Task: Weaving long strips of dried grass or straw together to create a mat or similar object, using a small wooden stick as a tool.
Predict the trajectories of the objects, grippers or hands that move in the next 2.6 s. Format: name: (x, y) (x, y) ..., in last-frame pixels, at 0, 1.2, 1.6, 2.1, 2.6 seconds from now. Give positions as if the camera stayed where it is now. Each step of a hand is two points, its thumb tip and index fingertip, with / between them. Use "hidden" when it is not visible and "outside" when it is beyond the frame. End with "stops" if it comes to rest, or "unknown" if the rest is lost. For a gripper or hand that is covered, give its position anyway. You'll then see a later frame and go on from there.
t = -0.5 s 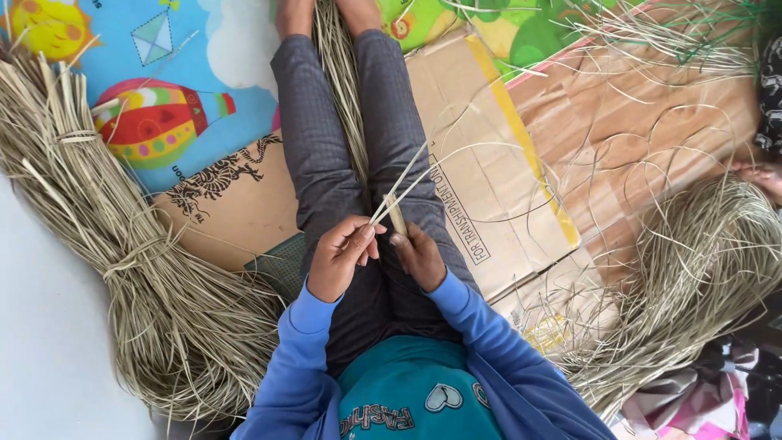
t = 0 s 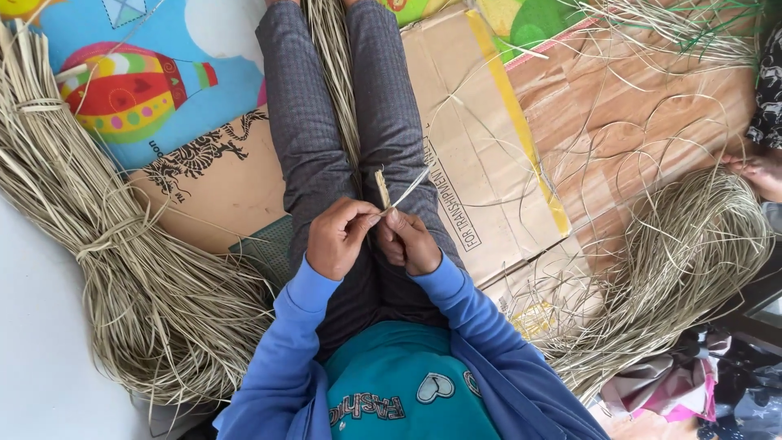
small wooden stick: (385, 197) (374, 198) (379, 200) (373, 210) (417, 205)
thin dried grass strips: (419, 180) (422, 196) (425, 206) (421, 206) (394, 231)
left hand: (377, 214)/(377, 211) (363, 224)/(363, 221) (363, 223)/(365, 221) (364, 225)/(366, 225) (323, 210)/(317, 211)
right hand: (395, 207)/(390, 239) (379, 215)/(376, 228) (383, 211)/(377, 223) (379, 214)/(379, 240) (431, 210)/(435, 242)

